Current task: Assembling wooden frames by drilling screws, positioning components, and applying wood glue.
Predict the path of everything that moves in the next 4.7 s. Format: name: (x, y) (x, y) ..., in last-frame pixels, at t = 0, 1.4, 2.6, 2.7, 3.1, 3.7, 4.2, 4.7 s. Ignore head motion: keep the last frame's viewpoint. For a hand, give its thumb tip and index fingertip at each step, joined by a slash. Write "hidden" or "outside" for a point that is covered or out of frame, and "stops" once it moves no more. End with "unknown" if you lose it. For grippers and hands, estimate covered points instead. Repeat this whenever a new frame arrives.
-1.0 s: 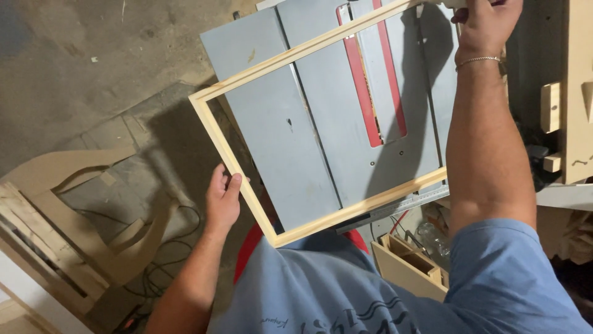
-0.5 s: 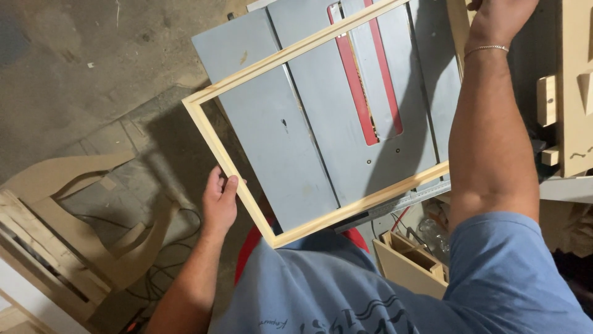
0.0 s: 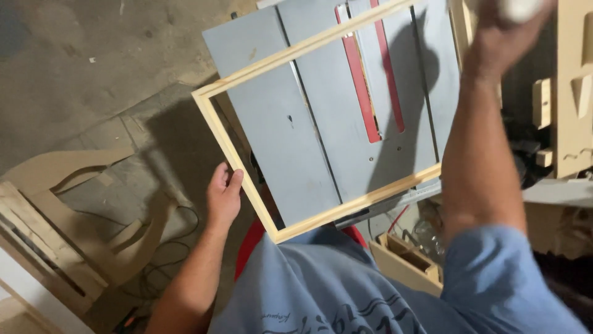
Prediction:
rectangular light wooden frame: (369, 199) (350, 214) (368, 205) (369, 204) (377, 200) (379, 195) (376, 194) (371, 194)
white wood glue bottle: (514, 8) (301, 237) (369, 210) (378, 207) (411, 194) (454, 176) (488, 163) (518, 155)
left hand: (240, 171)/(231, 160) (247, 185)/(246, 196) (249, 184)/(241, 201) (249, 184)/(243, 200) (249, 182)/(244, 200) (247, 182)/(252, 195) (243, 185)/(251, 191) (241, 184)/(248, 190)
right hand: outside (298, 244)/(310, 231) (368, 217)/(380, 208) (377, 213)/(390, 204) (408, 201)/(422, 190) (451, 184)/(466, 172) (484, 170)/(502, 160) (512, 160)/(536, 153)

